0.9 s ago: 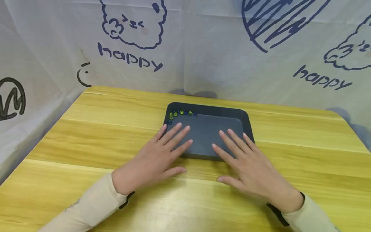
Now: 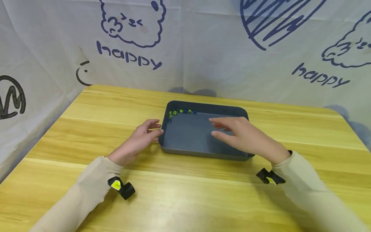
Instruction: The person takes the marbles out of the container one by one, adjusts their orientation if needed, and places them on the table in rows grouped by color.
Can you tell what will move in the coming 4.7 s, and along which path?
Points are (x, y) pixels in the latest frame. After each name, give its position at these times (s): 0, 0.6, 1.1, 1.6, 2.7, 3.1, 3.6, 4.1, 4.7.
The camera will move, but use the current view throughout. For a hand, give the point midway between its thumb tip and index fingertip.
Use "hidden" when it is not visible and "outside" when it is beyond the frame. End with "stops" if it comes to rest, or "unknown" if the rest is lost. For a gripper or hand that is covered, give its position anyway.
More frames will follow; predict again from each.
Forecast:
blue glass marble: (169, 121) (169, 121) (169, 121) (169, 121) hidden hidden (173, 110) (179, 108) (186, 119)
right hand: (208, 127) (194, 113) (184, 108) (175, 112) (169, 121) (168, 120) (173, 111) (177, 108) (185, 119)

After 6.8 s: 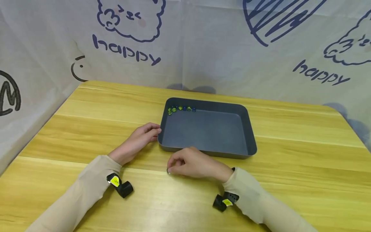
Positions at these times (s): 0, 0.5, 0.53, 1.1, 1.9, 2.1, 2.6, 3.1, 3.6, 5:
right hand: (168, 168) (169, 169) (169, 169) (169, 168) (169, 166) (169, 166) (170, 158) (184, 138) (195, 128) (198, 108)

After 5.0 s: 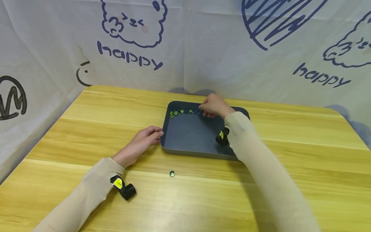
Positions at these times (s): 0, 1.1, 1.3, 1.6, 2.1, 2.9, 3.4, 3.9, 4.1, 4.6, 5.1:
blue glass marble: (196, 113) (196, 113) (198, 111) (201, 113) (206, 119) (202, 122) (202, 132) (198, 141) (197, 148) (194, 165) (192, 173)
right hand: (199, 111) (196, 114) (198, 112) (199, 113) (204, 119) (200, 123) (201, 133) (198, 143) (197, 149) (194, 163) (192, 172)

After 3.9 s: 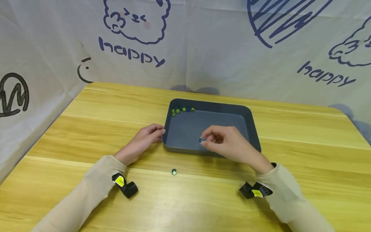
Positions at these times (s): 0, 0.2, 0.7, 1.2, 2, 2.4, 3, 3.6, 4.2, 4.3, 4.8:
blue glass marble: (201, 140) (200, 147) (197, 164) (195, 172) stops
right hand: (200, 142) (200, 147) (196, 162) (194, 171) (193, 173) (193, 173) (193, 173) (193, 173) (193, 172) (193, 172) (196, 166)

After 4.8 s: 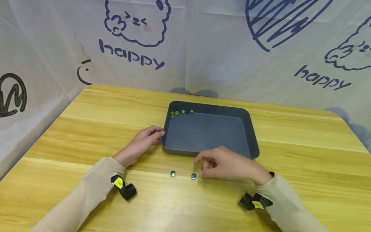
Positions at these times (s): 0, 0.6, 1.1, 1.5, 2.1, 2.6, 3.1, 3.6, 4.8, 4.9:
blue glass marble: (188, 111) (188, 111) (188, 111) (188, 111) (188, 108) (187, 104) (199, 112) (203, 127) (212, 170) (211, 172)
right hand: (195, 167) (204, 136) (194, 111) (187, 111) (185, 113) (188, 106) (197, 113) (201, 127) (211, 168) (210, 170)

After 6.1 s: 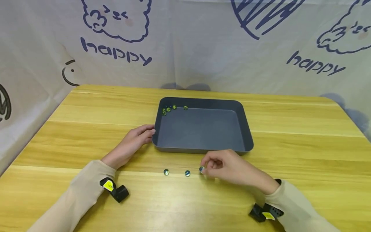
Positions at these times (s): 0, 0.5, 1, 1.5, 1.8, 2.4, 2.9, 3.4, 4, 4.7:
right hand: (200, 168) (201, 172) (204, 172) (204, 172) (204, 172) (204, 173) (204, 172) (205, 170) (206, 142) (182, 100)

